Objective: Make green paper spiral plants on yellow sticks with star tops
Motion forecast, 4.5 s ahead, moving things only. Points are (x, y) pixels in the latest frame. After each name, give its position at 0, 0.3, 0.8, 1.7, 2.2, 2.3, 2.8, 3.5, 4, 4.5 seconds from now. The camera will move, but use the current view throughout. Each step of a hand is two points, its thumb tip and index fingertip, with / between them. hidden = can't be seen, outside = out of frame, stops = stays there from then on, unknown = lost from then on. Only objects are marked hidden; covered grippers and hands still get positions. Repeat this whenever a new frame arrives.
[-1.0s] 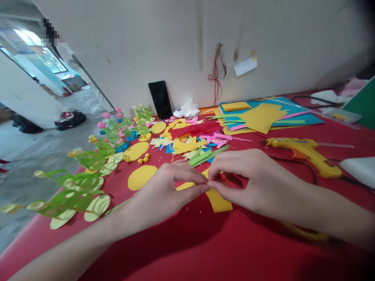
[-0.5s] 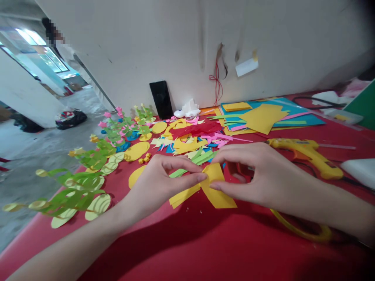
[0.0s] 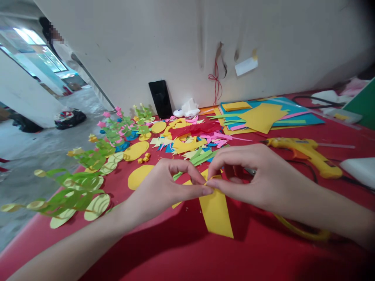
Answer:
yellow paper piece for a stick: (215, 209) (216, 194) (212, 207) (216, 211) (218, 212) (220, 216) (213, 227) (215, 232) (218, 234) (212, 237)
left hand: (211, 187)/(202, 189) (211, 184)/(213, 186) (213, 191)/(203, 194) (212, 186)/(212, 192) (213, 191)/(214, 191) (212, 189)/(215, 193) (214, 198)/(211, 195) (213, 193)/(217, 191) (216, 202)/(215, 196) (220, 208)/(215, 200)
right hand: (211, 181)/(212, 183) (214, 178)/(213, 181) (212, 186)/(211, 187) (211, 177)/(211, 177) (214, 175)/(212, 180) (213, 174)/(211, 178) (219, 182)/(212, 182) (216, 177)/(215, 180) (220, 188)/(212, 183) (215, 187)/(213, 190)

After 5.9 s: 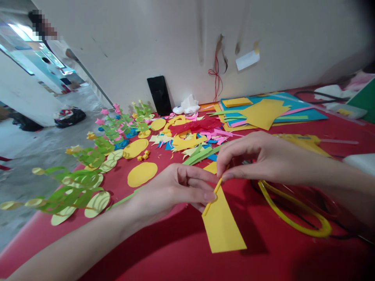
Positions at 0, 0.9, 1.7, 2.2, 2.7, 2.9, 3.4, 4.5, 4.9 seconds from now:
yellow paper piece for a stick: (221, 221) (213, 216) (212, 213) (215, 208) (216, 201) (215, 200) (206, 171) (182, 166) (181, 163)
left hand: (217, 199)/(221, 183) (219, 202)/(220, 193) (222, 217)/(219, 200) (221, 212)/(231, 206) (222, 219)/(221, 199) (219, 210)/(224, 198) (214, 179)/(212, 176) (204, 169)/(201, 166) (197, 167)/(202, 167)
right hand: (223, 177)/(219, 178) (224, 181)/(221, 185) (227, 191)/(235, 198) (233, 187)/(232, 191) (230, 194)/(226, 196) (230, 193)/(227, 195) (220, 153)/(211, 142) (204, 169)/(201, 167) (207, 168)/(205, 168)

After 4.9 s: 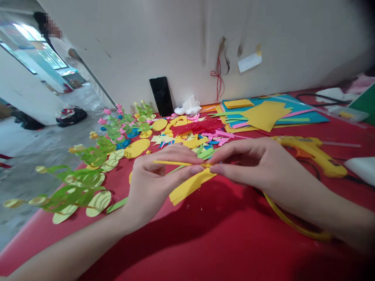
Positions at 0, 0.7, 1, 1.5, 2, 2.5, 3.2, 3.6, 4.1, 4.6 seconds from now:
yellow paper piece for a stick: (185, 164) (188, 170) (192, 161) (195, 154) (201, 156) (201, 153) (205, 151) (218, 155) (221, 161) (225, 160)
left hand: (200, 167)/(205, 167) (208, 177)/(213, 178) (201, 166)/(201, 159) (185, 151)/(190, 147) (186, 152)/(195, 149) (182, 148)/(187, 145) (182, 149)/(186, 146) (198, 159)/(209, 165) (202, 172)/(208, 172) (199, 171)/(202, 175)
right hand: (210, 169)/(208, 169) (214, 178)/(204, 179) (215, 172)/(212, 181) (218, 172)/(228, 189) (229, 170)/(240, 190) (227, 169)/(228, 177) (229, 166)/(227, 164) (247, 152)/(235, 154) (256, 155)/(254, 160) (256, 153)/(254, 154)

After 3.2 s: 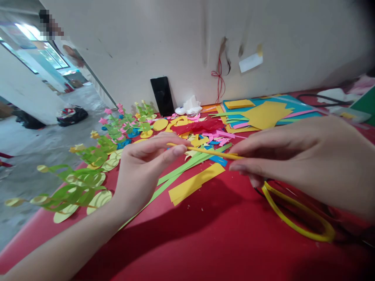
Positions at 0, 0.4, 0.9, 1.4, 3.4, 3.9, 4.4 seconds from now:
yellow paper piece for a stick: (206, 151) (220, 155) (223, 161) (226, 160) (229, 161) (233, 155) (229, 163)
left hand: (183, 149)/(187, 146) (199, 159)/(210, 165) (203, 172)/(209, 172) (200, 171)/(203, 175) (199, 174)/(202, 170) (193, 164)/(193, 180) (205, 185)/(212, 159)
right hand: (230, 167)/(228, 164) (248, 152)/(236, 155) (258, 155)/(256, 161) (257, 154)/(255, 155) unknown

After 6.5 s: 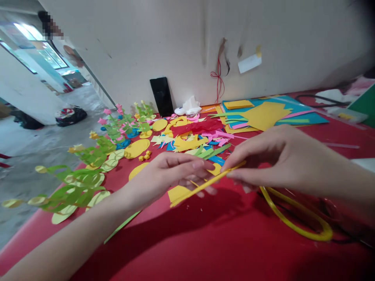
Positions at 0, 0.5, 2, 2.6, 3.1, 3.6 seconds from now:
yellow paper piece for a stick: (208, 183) (216, 179) (225, 202) (225, 196) (233, 189) (234, 190)
left hand: (205, 166)/(216, 167) (217, 186)/(220, 200) (226, 207)/(227, 212) (219, 204)/(221, 201) (212, 195)/(219, 201) (215, 193)/(218, 207)
right hand: (230, 176)/(224, 178) (227, 182)/(214, 185) (230, 200)/(228, 203) (242, 192)/(246, 197) (254, 188)/(257, 191) (252, 188)/(259, 191)

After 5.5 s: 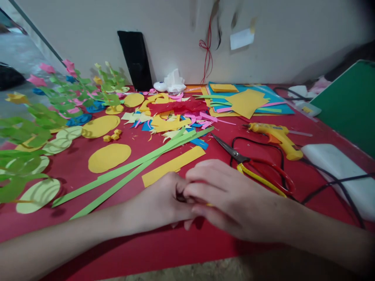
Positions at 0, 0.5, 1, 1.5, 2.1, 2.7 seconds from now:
yellow paper piece for a stick: (209, 205) (207, 197) (207, 191) (208, 196) (211, 202) (206, 184)
left hand: (206, 212)/(193, 229) (210, 202)/(208, 214) (209, 198)/(211, 208) (207, 202)/(209, 212) (206, 208)/(205, 220) (205, 188)/(203, 197)
right hand: (195, 208)/(185, 201) (214, 195)/(212, 198) (215, 187)/(216, 192) (211, 189)/(215, 196) (213, 192)/(214, 204) (278, 138)/(279, 135)

